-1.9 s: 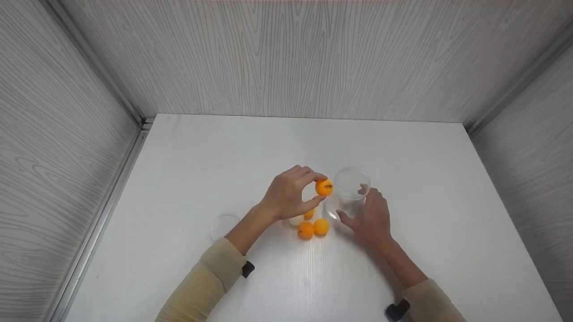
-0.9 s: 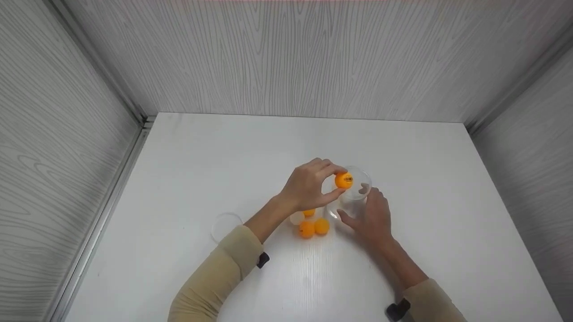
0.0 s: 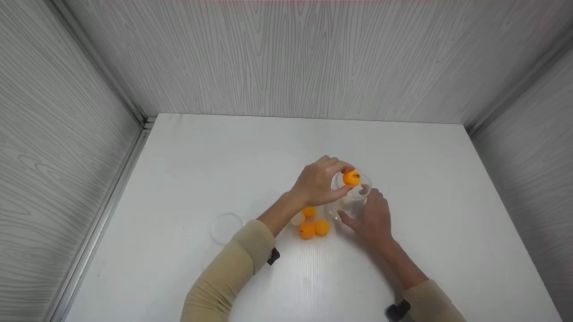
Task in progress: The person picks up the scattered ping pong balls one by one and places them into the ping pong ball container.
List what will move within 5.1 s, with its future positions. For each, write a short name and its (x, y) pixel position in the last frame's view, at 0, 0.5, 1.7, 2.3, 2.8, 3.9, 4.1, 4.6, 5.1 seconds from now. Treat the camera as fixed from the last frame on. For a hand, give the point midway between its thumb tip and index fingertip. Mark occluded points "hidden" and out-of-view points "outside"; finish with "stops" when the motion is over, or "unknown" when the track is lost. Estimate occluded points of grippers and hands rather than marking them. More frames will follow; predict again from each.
orange ping pong ball with black logo: (352, 178) (353, 179) (340, 210) stops
left hand: (348, 174) (350, 174) (351, 176) (351, 178) (341, 178) (311, 184) (306, 186) (293, 190) (285, 195)

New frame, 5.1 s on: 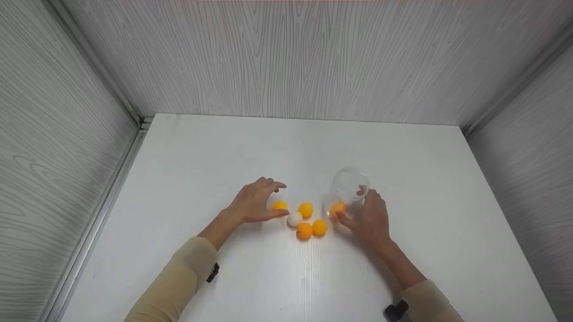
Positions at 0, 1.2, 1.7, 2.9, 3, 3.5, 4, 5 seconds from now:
yellow-orange ping pong ball: (279, 207) (279, 207) (279, 207) (280, 208) (280, 208) (281, 206) (283, 199) (298, 190)
left hand: (283, 196) (279, 203) (279, 204) (278, 204) (278, 203) (278, 200) (280, 195) (295, 186)

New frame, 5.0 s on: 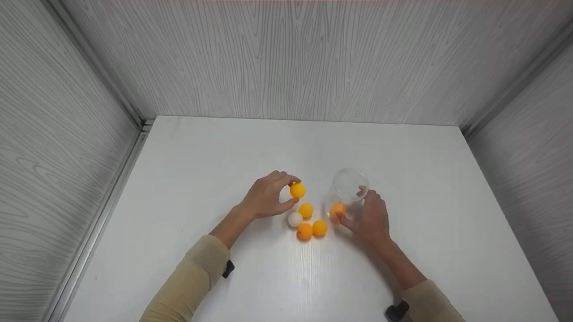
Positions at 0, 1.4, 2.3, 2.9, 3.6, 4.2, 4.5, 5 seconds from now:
yellow-orange ping pong ball: (297, 191) (323, 184) (338, 180) (347, 179) (351, 178) (348, 207) stops
left hand: (295, 187) (321, 179) (336, 176) (343, 176) (348, 175) (346, 177) stops

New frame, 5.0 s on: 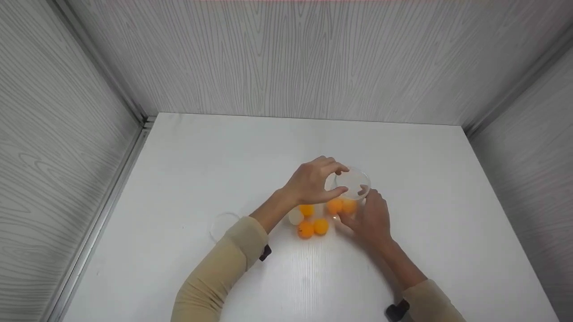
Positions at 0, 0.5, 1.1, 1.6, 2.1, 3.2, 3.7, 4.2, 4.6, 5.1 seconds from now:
left hand: (343, 177) (332, 176) (322, 182) (315, 188) (310, 194) (308, 203) stops

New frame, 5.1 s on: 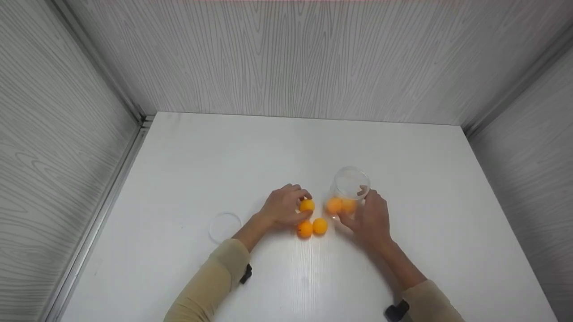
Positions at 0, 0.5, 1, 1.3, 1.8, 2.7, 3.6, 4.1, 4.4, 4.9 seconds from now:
yellow-orange ping pong ball: (307, 206) (309, 200) (317, 196) (318, 192) (322, 190) (341, 184) (350, 179) (352, 178) (352, 179) (345, 185)
left hand: (307, 202) (308, 197) (316, 192) (317, 188) (322, 186) (341, 180) (349, 175) stops

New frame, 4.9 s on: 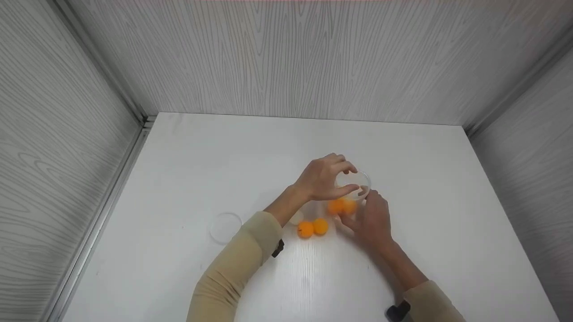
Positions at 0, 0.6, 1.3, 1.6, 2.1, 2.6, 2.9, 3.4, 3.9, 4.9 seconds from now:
left hand: (352, 175) (351, 179) (342, 182) (332, 183) (321, 188) (310, 196) (304, 199) (295, 206) (293, 209) (295, 213)

